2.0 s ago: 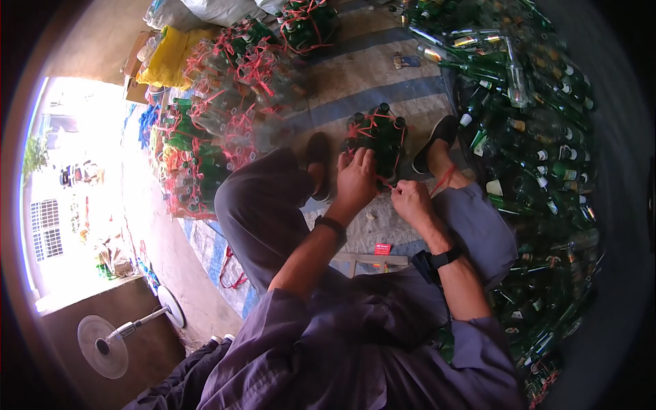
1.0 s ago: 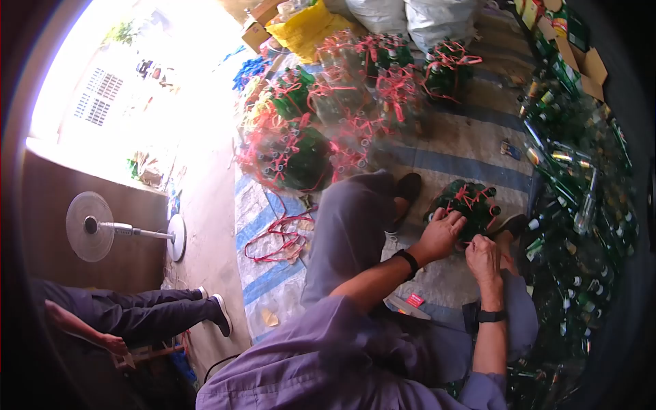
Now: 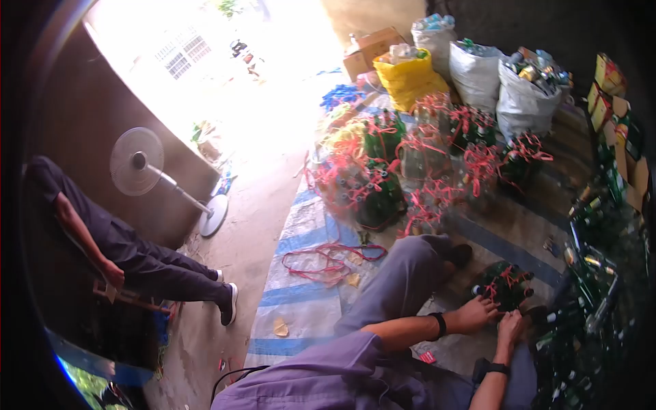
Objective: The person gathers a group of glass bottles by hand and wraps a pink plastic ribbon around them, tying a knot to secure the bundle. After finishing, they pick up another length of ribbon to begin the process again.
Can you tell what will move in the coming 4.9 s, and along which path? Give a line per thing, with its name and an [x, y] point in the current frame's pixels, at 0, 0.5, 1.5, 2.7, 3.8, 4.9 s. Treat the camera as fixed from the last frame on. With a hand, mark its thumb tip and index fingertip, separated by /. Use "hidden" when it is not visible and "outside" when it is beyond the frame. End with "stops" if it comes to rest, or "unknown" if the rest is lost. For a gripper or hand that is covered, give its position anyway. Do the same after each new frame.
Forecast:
left hand: [484, 320]/[498, 308] [489, 319]/[501, 308] [507, 315]/[517, 310] [509, 307]/[517, 298] [500, 289]/[499, 287] [504, 309]/[512, 302]
right hand: [507, 312]/[509, 314] [513, 314]/[511, 317] [503, 313]/[501, 320] [506, 316]/[506, 315] [511, 316]/[508, 315] [522, 323]/[519, 323]

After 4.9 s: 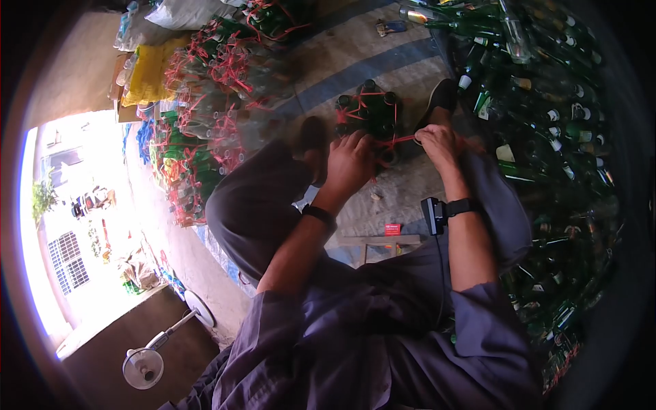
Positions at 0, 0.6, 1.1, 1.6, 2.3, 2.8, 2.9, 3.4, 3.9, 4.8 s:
pink plastic ribbon: [404, 138] [407, 138] [440, 130] [476, 149] [517, 184] [481, 186] [478, 194] [417, 168] [407, 141] [403, 148]
left hand: [372, 150]/[371, 135] [374, 143]/[372, 141] [374, 144]/[371, 138] [390, 154]/[391, 145] [438, 153]/[434, 153] [459, 184]/[460, 181] [461, 193]/[463, 190] [446, 218]/[447, 214] [393, 181]/[387, 148] [366, 166]/[321, 140]
right hand: [420, 131]/[418, 134] [423, 124]/[427, 130] [488, 116]/[494, 118] [550, 151]/[552, 155] [586, 208]/[580, 216] [565, 202]/[564, 196] [558, 181]/[557, 174] [405, 158]/[416, 161] [409, 134]/[419, 138] [406, 143]/[415, 148]

